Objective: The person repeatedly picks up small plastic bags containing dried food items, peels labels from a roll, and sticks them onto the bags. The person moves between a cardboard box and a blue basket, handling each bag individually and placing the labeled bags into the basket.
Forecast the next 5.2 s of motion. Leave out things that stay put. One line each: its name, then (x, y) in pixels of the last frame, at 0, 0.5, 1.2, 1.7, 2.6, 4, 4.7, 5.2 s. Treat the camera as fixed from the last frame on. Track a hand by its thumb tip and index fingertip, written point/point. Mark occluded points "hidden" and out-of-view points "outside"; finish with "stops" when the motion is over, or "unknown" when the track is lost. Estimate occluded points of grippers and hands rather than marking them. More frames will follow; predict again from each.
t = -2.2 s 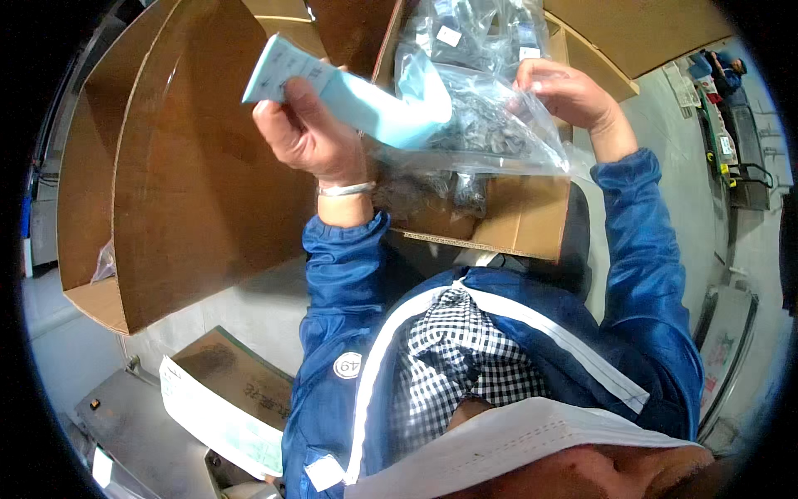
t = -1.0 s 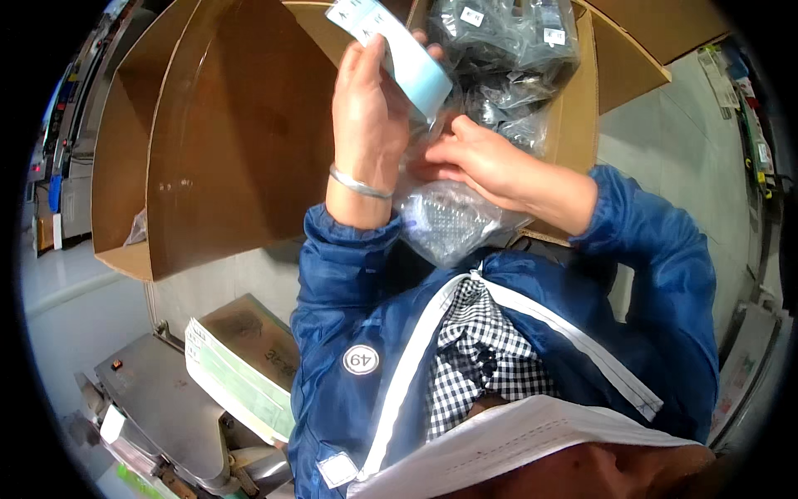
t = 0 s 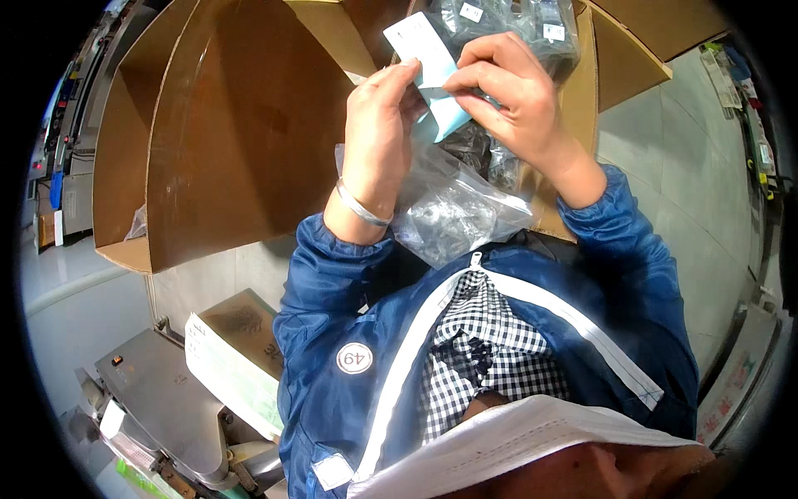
long blue-backed label strip: (430, 72) (424, 78) (439, 78) (318, 41) (364, 84) (370, 82) (374, 84) (377, 79)
clear bag of dark dried fungus: (451, 212) (342, 260) (397, 245) (441, 167) (478, 87) (468, 88) (514, 91) (514, 91)
small white label: (436, 77) (454, 228) (447, 226) (471, 202) hidden (466, 80) hidden hidden
left hand: (405, 62)/(420, 70) (382, 50)/(412, 50) (404, 41)/(435, 43) (254, 50)/(273, 30) (347, 89)/(360, 88) (356, 84)/(371, 83) (360, 85)/(373, 82) (350, 90)/(363, 86)
right hand: (462, 96)/(460, 87) (458, 216)/(446, 194) (455, 228)/(421, 175) (468, 206)/(452, 123) (487, 108)/(488, 108) (480, 46)/(480, 50) (490, 147)/(469, 122) (427, 154)/(422, 154)

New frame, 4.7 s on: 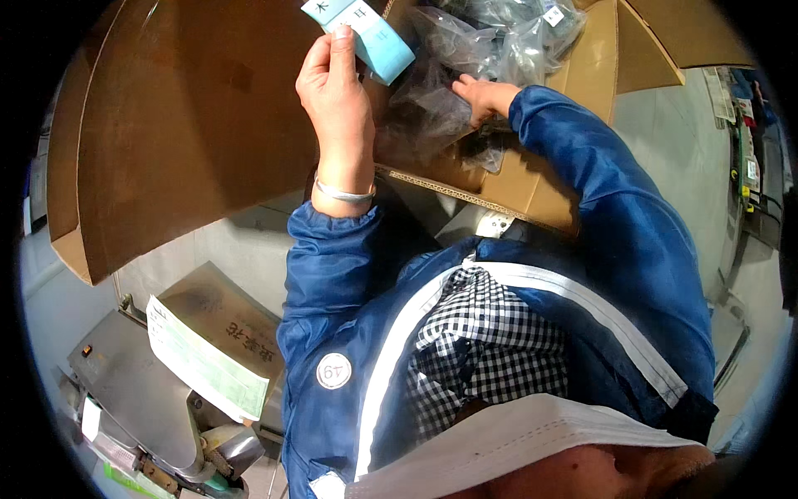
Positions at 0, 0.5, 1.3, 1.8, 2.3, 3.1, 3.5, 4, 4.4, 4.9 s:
long blue-backed label strip: (364, 34) (369, 27) (363, 31) (286, 9) outside (478, 66) (464, 54) (454, 33) (444, 44) (455, 42)
clear bag of dark dried fungus: (421, 122) (428, 136) (520, 54) (643, 102) (475, 226) (522, 260) (510, 247) (489, 220) (447, 192) (475, 207)
small white label: hidden hidden hidden hidden hidden hidden hidden (460, 37) (464, 255) (462, 235)
left hand: (346, 32)/(363, 31) (333, 38)/(349, 35) (343, 33)/(360, 34) (250, 18)/(279, 11) outside (434, 1)/(458, 11) outside/(436, 13) outside/(430, 12) (419, 1)/(444, 6) outside/(447, 3)
right hand: (479, 118)/(458, 89) (407, 119)/(401, 119) (480, 29)/(467, 32) (619, 18)/(599, 1) (379, 127)/(368, 120) (489, 44)/(477, 3) (479, 42)/(484, 7) (502, 66)/(501, 52) (492, 256)/(481, 234) (479, 228)/(501, 132)

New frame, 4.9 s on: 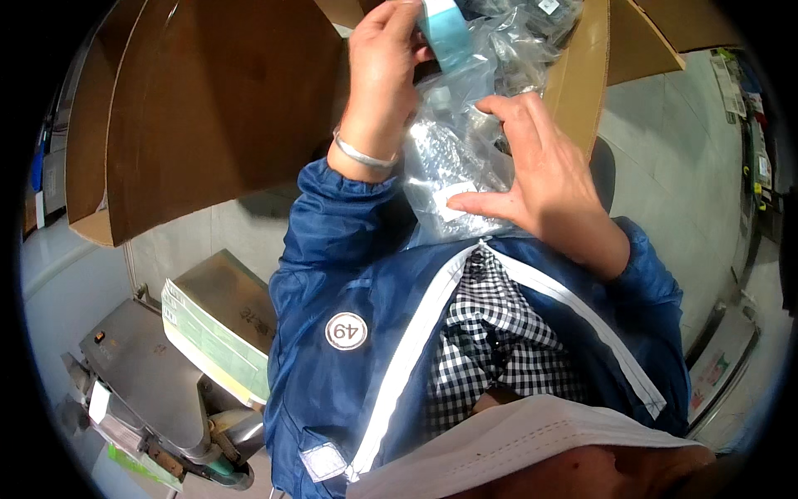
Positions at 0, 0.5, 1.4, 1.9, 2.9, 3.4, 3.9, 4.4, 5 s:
long blue-backed label strip: (444, 30) (182, 97) (551, 35) hidden hidden hidden hidden hidden hidden
clear bag of dark dried fungus: (456, 165) (498, 66) outside outside hidden hidden hidden hidden hidden
small white label: (454, 201) (500, 104) outside hidden hidden hidden hidden hidden hidden
left hand: outside (111, 169)/(111, 150) (530, 13)/(533, 32) unknown
right hand: (470, 195)/(485, 104) (513, 90)/(549, 2) (560, 57)/(550, 55) unknown

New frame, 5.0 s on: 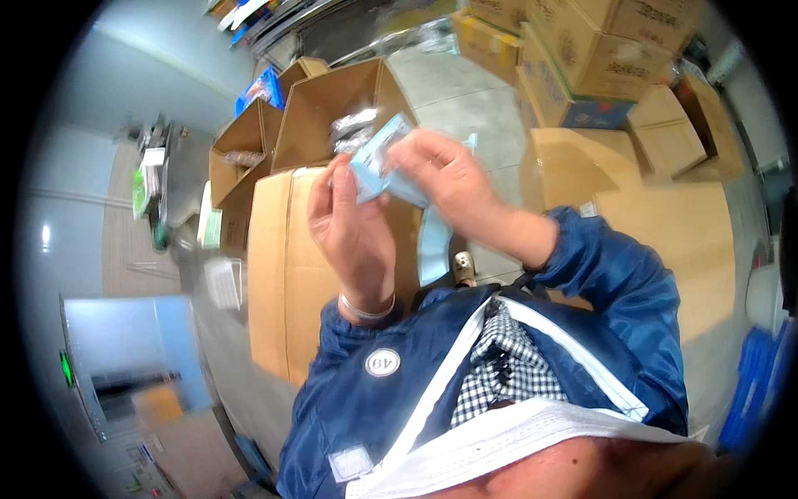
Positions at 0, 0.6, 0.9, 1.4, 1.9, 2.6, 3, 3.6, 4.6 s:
long blue-backed label strip: (384, 162) (428, 51) (422, 21) outside outside outside outside outside outside
torn blue backing paper: (433, 240) (532, 50) (447, 32) outside outside hidden hidden hidden hidden
left hand: (333, 177)/(343, 158) (413, 43)/(414, 45) (413, 19)/(412, 19) outside outside outside outside outside outside
right hand: (400, 152)/(392, 168) (509, 17)/(515, 26) (443, 19)/(447, 27) outside outside outside (329, 2)/(335, 2) outside outside

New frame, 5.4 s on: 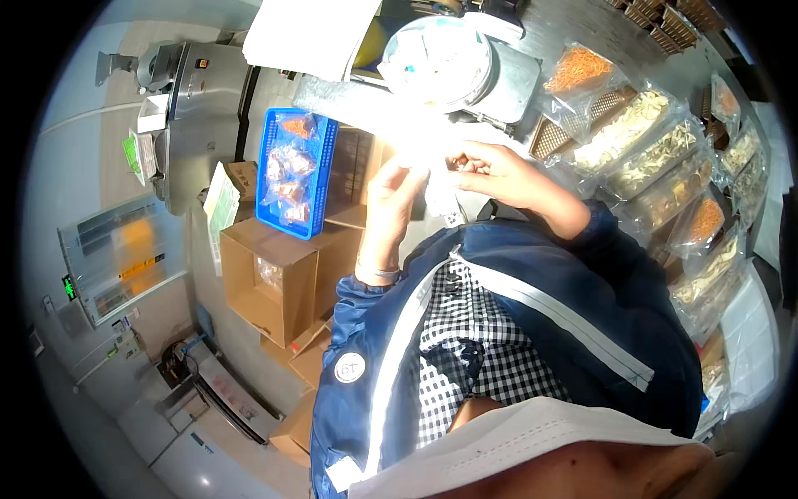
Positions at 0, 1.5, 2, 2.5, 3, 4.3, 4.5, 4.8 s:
long blue-backed label strip: (439, 185) (528, 121) (542, 99) (458, 64) hidden hidden hidden hidden
short printed label strip: hidden hidden (405, 23) (363, 61) (386, 51) (448, 155) (439, 144) (472, 137)
left hand: (422, 170)/(427, 163) (419, 35)/(415, 18) (394, 17)/(404, 9) (347, 42)/(357, 33) (366, 37)/(374, 25) (430, 109)/(491, 128) (420, 97)/(492, 121) (482, 104)/(518, 122)
right hand: (450, 183)/(447, 167) (524, 130)/(523, 138) (550, 102)/(544, 105) (451, 57)/(459, 60) (400, 74)/(414, 53) (520, 183)/(531, 185) (521, 175)/(535, 177) (527, 181)/(537, 181)

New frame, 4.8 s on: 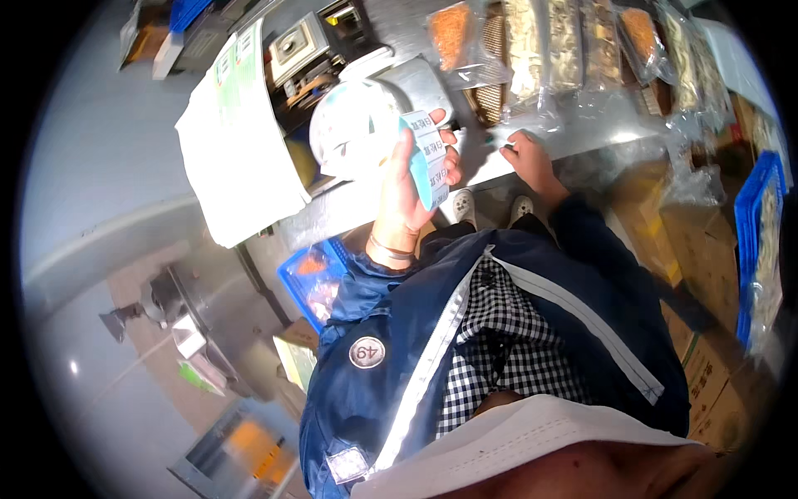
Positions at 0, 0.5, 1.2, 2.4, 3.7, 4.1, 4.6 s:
short printed label strip: (425, 158) (606, 186) (718, 293) (774, 214) (769, 163) (771, 165) hidden
left hand: (406, 129)/(445, 114) (601, 207)/(618, 151) (730, 269)/(717, 276) (775, 213)/(775, 217) (771, 172)/(769, 179) (773, 167)/(773, 175) unknown
right hand: (503, 148)/(510, 141) (614, 198)/(619, 174) (724, 308)/(729, 294) (772, 328)/(773, 314) (768, 224)/(778, 216) (764, 217)/(769, 217) (782, 221)/(783, 215)

